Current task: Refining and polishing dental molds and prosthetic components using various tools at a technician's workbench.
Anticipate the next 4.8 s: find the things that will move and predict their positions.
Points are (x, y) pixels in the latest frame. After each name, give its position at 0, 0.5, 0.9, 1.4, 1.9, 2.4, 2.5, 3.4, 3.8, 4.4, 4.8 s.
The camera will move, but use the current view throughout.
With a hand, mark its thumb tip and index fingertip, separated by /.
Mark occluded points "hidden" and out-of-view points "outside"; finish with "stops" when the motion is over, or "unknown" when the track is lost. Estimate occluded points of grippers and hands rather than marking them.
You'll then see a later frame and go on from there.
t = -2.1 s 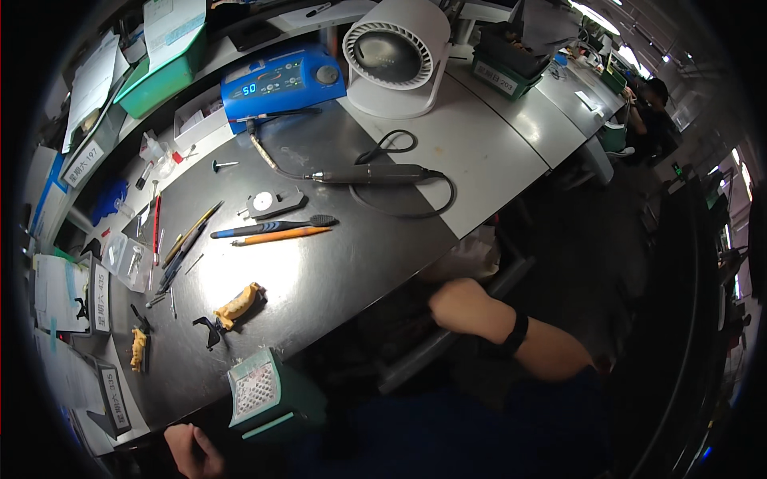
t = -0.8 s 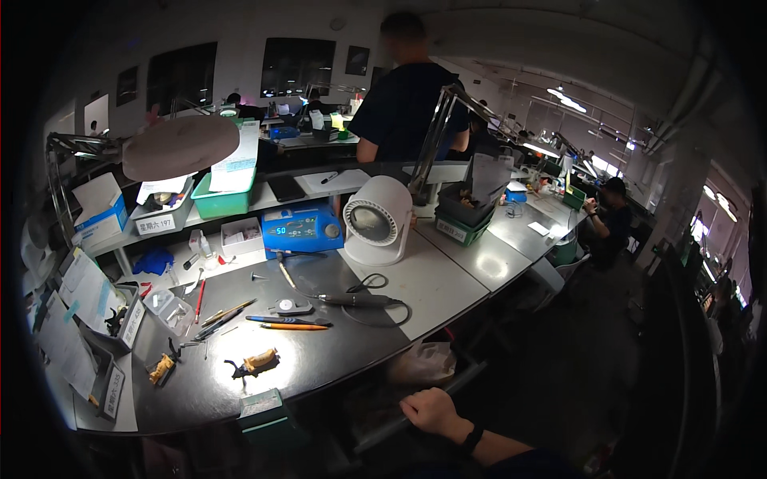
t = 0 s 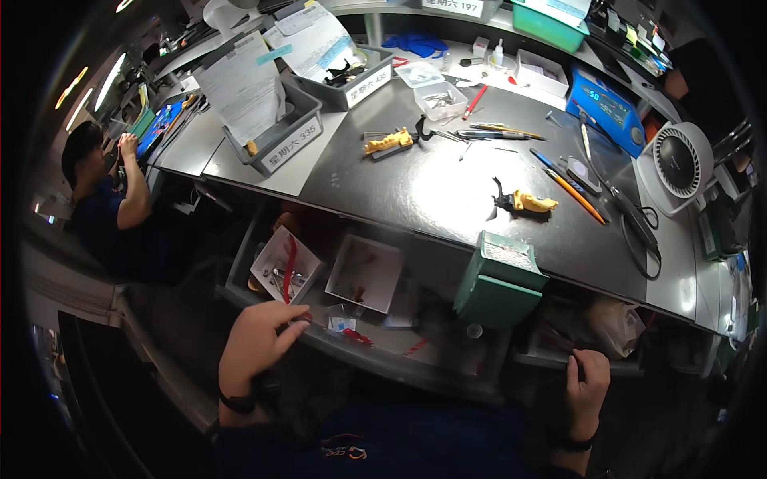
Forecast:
yellow dental model on black articulator: (529, 204) (529, 204) (529, 204) (529, 204) (529, 204) (529, 204) (529, 204) (523, 229) (523, 232) stops
red articulating paper strip: (289, 266) (290, 268) (298, 260) (457, 384) (479, 387) (579, 268) (574, 258) (554, 228) (538, 224) stops
gray drawer with plastic bag: (578, 341) (580, 338) (586, 342) (617, 340) (617, 340) (617, 340) (617, 340) (617, 340) hidden hidden hidden
left hand: (307, 326)/(306, 309) (287, 266)/(278, 267) (299, 278)/(293, 275) (449, 383)/(446, 378) (433, 369)/(432, 367) (429, 250)/(434, 236) (478, 226)/(491, 211) (507, 231)/(519, 224) (504, 238)/(523, 223) (504, 242)/(523, 227) (504, 244)/(521, 228)
right hand: (575, 360)/(578, 353) (563, 363)/(567, 354) (553, 373)/(559, 364) (459, 388)/(464, 373) (477, 387)/(483, 379) (573, 278)/(582, 264) (564, 267)/(575, 258) (544, 247)/(552, 253) (528, 242)/(534, 242) stops

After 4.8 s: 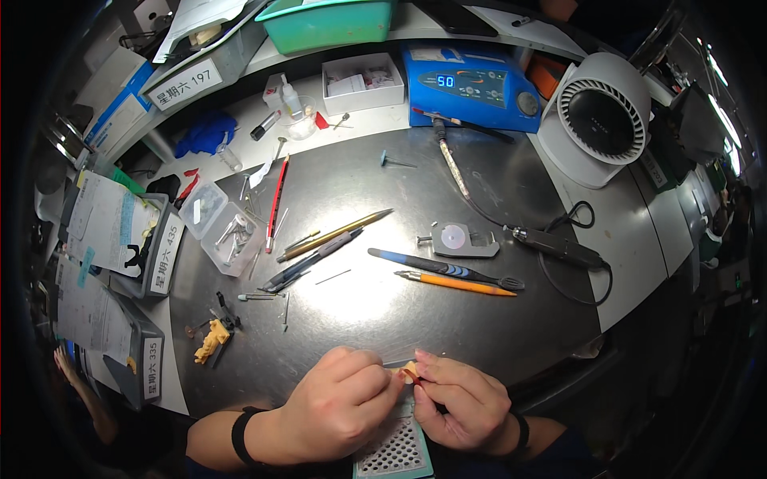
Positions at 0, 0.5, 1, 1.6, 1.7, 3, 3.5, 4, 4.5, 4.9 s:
yellow dental model on black articulator: (409, 372) (410, 371) (409, 372) (407, 369) (404, 370) (406, 372) (402, 373) (399, 373) (398, 371) (393, 368)
red articulating paper strip: (411, 376) (413, 381) (409, 379) (404, 377) (400, 376) hidden hidden hidden (388, 355) (393, 352)
left hand: (384, 405)/(396, 381) (388, 402)/(405, 377) (385, 404)/(406, 381) (388, 401)/(402, 382) (386, 401)/(399, 383) (379, 394)/(393, 376) (367, 392)/(383, 378) (373, 389)/(382, 375) (384, 356)/(380, 354) (385, 352)/(375, 349)
right hand: (419, 386)/(424, 384) (418, 385)/(423, 383) (417, 386)/(421, 383) (415, 386)/(418, 381) (413, 387)/(417, 382) (416, 389)/(422, 384) (417, 387)/(423, 382) (418, 388)/(424, 383) (411, 392)/(415, 375) (395, 377)/(394, 368)

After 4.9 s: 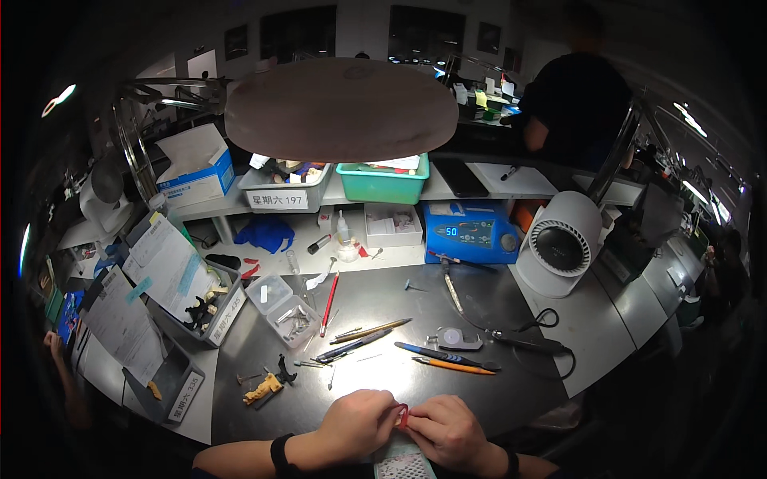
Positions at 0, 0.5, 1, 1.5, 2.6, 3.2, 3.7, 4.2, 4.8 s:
yellow dental model on black articulator: (404, 425) (403, 424) (404, 424) (405, 422) (390, 420) (386, 417) (388, 414) (392, 414) (384, 409)
red articulating paper strip: (404, 414) (404, 413) (405, 416) (407, 415) (380, 408) (370, 405) hidden hidden hidden
gray work tray with paper form: (633, 245) (633, 245) (633, 245) (633, 245) (633, 245) (631, 240) (632, 243) (669, 257) (658, 312)
left hand: (398, 414)/(391, 412) (398, 413)/(391, 411) (398, 415)/(392, 411) (399, 413)/(392, 411) (380, 414)/(374, 407) (370, 407)/(368, 401) (369, 404)/(368, 405) (374, 403)/(370, 403) (362, 394)/(361, 400)
right hand: (405, 430)/(406, 421) (407, 429)/(405, 422) (408, 429)/(408, 423) (412, 429)/(412, 420) (412, 431)/(411, 419) (623, 269)/(644, 247) (632, 269)/(636, 269) (663, 288)/(669, 293) (649, 340)/(658, 339)

